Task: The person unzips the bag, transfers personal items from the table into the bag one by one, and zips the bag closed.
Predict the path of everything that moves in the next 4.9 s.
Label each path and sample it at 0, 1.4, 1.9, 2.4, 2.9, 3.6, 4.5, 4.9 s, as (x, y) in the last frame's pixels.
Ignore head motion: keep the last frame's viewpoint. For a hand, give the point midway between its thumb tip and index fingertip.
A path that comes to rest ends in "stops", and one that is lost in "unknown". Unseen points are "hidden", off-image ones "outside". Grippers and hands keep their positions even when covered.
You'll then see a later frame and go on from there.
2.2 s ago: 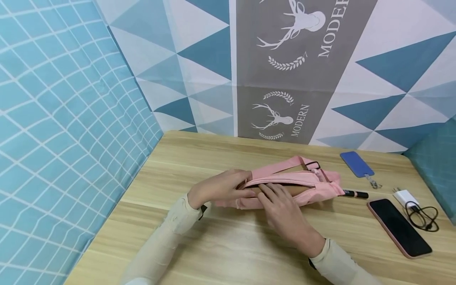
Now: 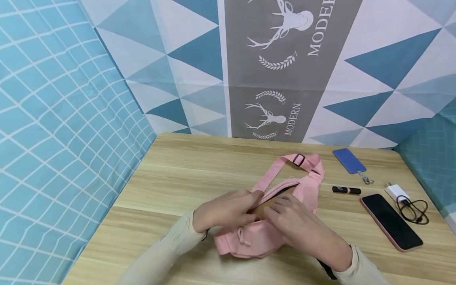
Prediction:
pink waist bag: (269, 215) (275, 207) (275, 207) (279, 203) (280, 200) (278, 200) (272, 199) (269, 201)
blue card holder with clip: (349, 161) (349, 161) (349, 162) (348, 165) (349, 164) (343, 139) (301, 152) (273, 170)
left hand: (254, 213) (259, 217) (261, 220) (253, 202) (253, 200) (258, 208) (254, 211) (255, 212)
right hand: (268, 221) (349, 157) (358, 169) (357, 178) (360, 169) (357, 148) (311, 161) (281, 178)

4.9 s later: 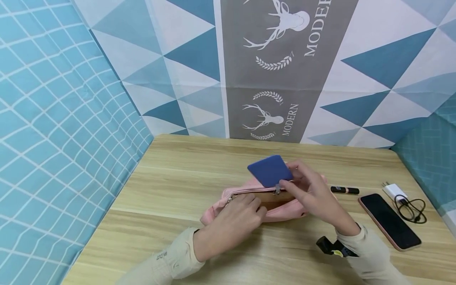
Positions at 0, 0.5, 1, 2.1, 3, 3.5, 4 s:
blue card holder with clip: (271, 171) (264, 187) (275, 198) hidden hidden hidden hidden
right hand: (279, 179) (272, 194) (285, 198) (294, 210) (333, 178) (334, 187) (340, 184)

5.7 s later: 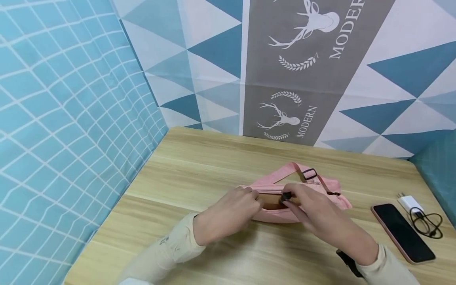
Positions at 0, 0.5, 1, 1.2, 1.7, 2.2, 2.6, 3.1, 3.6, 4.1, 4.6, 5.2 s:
small black cosmetic tube: (287, 196) (283, 206) hidden hidden hidden hidden hidden hidden hidden hidden hidden hidden
left hand: (246, 208) (249, 208) (251, 205) (252, 206) (241, 198) (238, 199) (237, 207) (232, 206) (240, 212) (240, 211) (242, 211) (243, 215)
right hand: (283, 200) (277, 208) (292, 212) (296, 214) (296, 214) (257, 211) (251, 212) (250, 212) (243, 218) (243, 216) (245, 221) (260, 210)

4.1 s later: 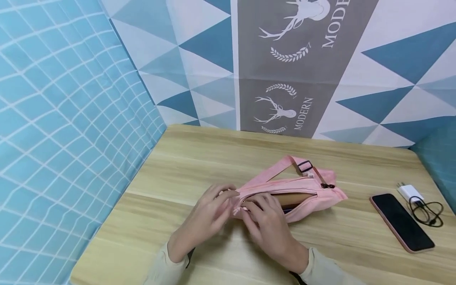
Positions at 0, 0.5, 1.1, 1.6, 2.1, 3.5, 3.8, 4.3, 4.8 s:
left hand: (235, 205) (237, 205) (238, 209) (240, 209) (249, 207) (256, 205) (253, 206) (251, 201) (249, 201)
right hand: (238, 210) (240, 215) (254, 204) (257, 201) (250, 220) (260, 211) (275, 201) (297, 195) (316, 194)

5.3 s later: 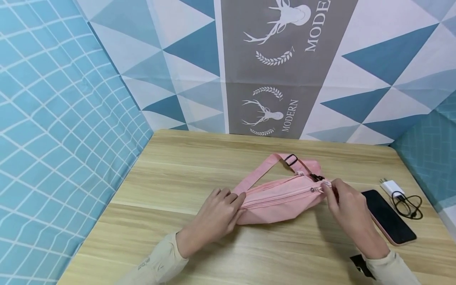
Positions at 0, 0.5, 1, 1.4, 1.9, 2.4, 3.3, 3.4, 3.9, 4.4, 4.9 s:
left hand: (241, 205) (237, 193) (231, 193) (242, 198) (299, 213) (301, 213) (292, 218) (289, 218) (271, 213) (246, 206) (220, 201)
right hand: (325, 191) (327, 203) (310, 211) (302, 212) (302, 212) (300, 218) (302, 218) (303, 217) (307, 214) (311, 212) (316, 209)

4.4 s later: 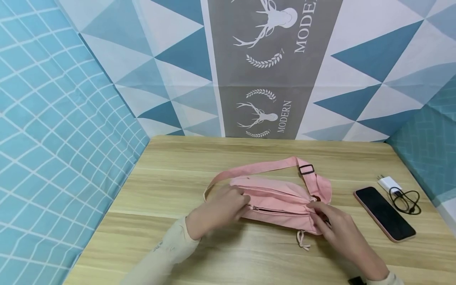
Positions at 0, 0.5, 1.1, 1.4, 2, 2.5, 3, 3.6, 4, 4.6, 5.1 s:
pink waist bag: (271, 203) (272, 203) (274, 203) (274, 203) (277, 202) (278, 192) (273, 193) (273, 197) (274, 197) stops
smartphone in pink case: (385, 214) (385, 214) (385, 214) (385, 214) (385, 214) (385, 214) (385, 214) (385, 214) (385, 214) (370, 208) (371, 207)
left hand: (243, 210) (217, 206) (248, 204) (247, 204) (254, 192) (248, 174) (248, 176) (248, 178) (248, 180) stops
right hand: (308, 212) (314, 209) (310, 207) (291, 219) (262, 221) (270, 210) (264, 211) (342, 195) (378, 200) (375, 206) (381, 205)

